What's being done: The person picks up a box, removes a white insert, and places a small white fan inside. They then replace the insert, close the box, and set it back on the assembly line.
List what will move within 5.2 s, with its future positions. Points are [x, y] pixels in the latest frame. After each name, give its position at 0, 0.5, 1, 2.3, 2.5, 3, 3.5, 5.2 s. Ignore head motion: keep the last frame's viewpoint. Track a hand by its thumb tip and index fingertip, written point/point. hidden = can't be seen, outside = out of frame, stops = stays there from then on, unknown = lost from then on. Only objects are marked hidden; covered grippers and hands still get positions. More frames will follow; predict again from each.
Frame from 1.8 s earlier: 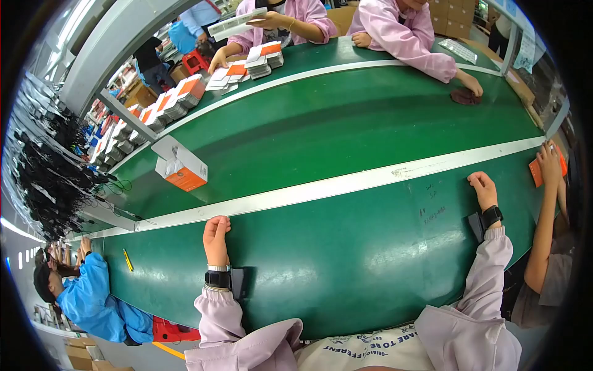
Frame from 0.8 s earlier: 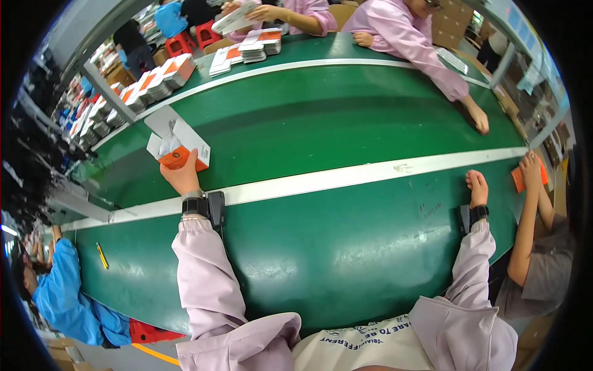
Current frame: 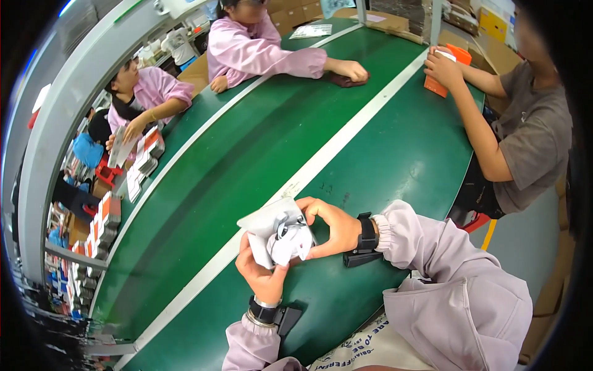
orange and white cardboard box: [281, 234] [288, 229] [293, 233] [294, 241] [296, 229] [401, 114] [435, 78] [435, 78]
left hand: [289, 263]/[246, 245] [295, 250]/[278, 236] [288, 246]/[279, 240] [293, 259]/[289, 261] [287, 253]/[286, 250] [205, 294]/[208, 292] [206, 302]/[209, 300] unknown
right hand: [308, 253]/[309, 223] [302, 245]/[290, 217] [304, 242]/[294, 232] [316, 257]/[309, 256] [316, 238]/[315, 233] [408, 116]/[412, 112] [366, 143]/[368, 143] [357, 154]/[360, 157]

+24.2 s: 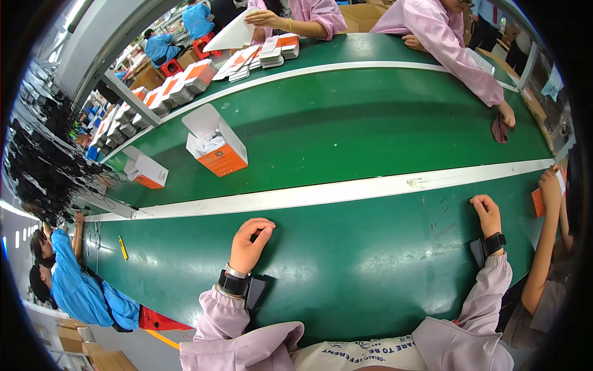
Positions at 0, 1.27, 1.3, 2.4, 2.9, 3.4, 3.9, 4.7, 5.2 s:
orange and white cardboard box: [218, 146] [246, 152] [257, 153] [440, 217] [441, 216] [438, 222] [460, 203] [517, 196] [517, 196]
orange and white cardboard box: [147, 171] [147, 171] [147, 171] [147, 171] [147, 171] [147, 171] [147, 171] [173, 162] [191, 149]
left hand: [268, 230]/[271, 228] [226, 151]/[234, 149] [233, 154]/[242, 151] [417, 226]/[409, 207] [414, 233]/[412, 213] [409, 242]/[413, 239] [393, 218]/[395, 215] [190, 167]/[170, 169] [207, 158]/[188, 158]
right hand: [476, 200]/[474, 202] [456, 197]/[453, 199] [449, 198]/[447, 200] [428, 235]/[443, 218] [429, 236]/[442, 216] [430, 248]/[433, 242] [450, 218]/[459, 216] [458, 210]/[458, 207] [479, 194]/[476, 197]

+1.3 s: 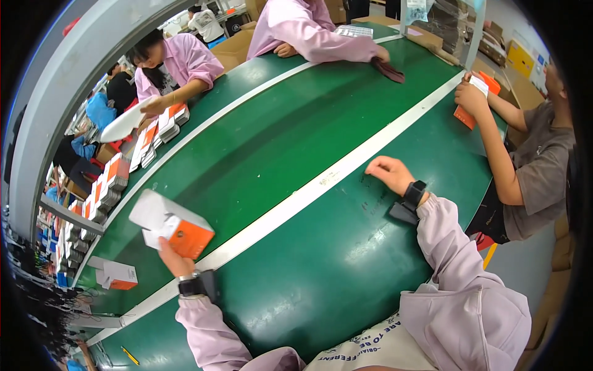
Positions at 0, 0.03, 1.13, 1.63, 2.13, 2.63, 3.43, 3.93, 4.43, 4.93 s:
orange and white cardboard box: [178, 229] [186, 227] [346, 203] [347, 202] [347, 208] [364, 179] [425, 134] stops
orange and white cardboard box: [117, 275] [117, 275] [117, 275] [117, 275] [117, 275] [117, 275] [130, 262] [137, 245] [299, 205] [333, 195]
left hand: [163, 236]/[170, 230] [169, 236]/[175, 229] [339, 219]/[322, 208] [342, 225]/[326, 211] [340, 234]/[341, 231] [317, 222]/[316, 219] [145, 260]/[131, 269] [154, 247]/[139, 254] [317, 238]/[274, 214] [322, 214]/[303, 195]
right hand: [373, 168]/[372, 170] [366, 173]/[366, 175] [354, 219]/[359, 198] [355, 220]/[356, 198] [361, 229]/[360, 224] [369, 193]/[376, 187] [381, 177]/[380, 175] [396, 151]/[395, 154] [356, 209]/[362, 191] [355, 222]/[355, 190]

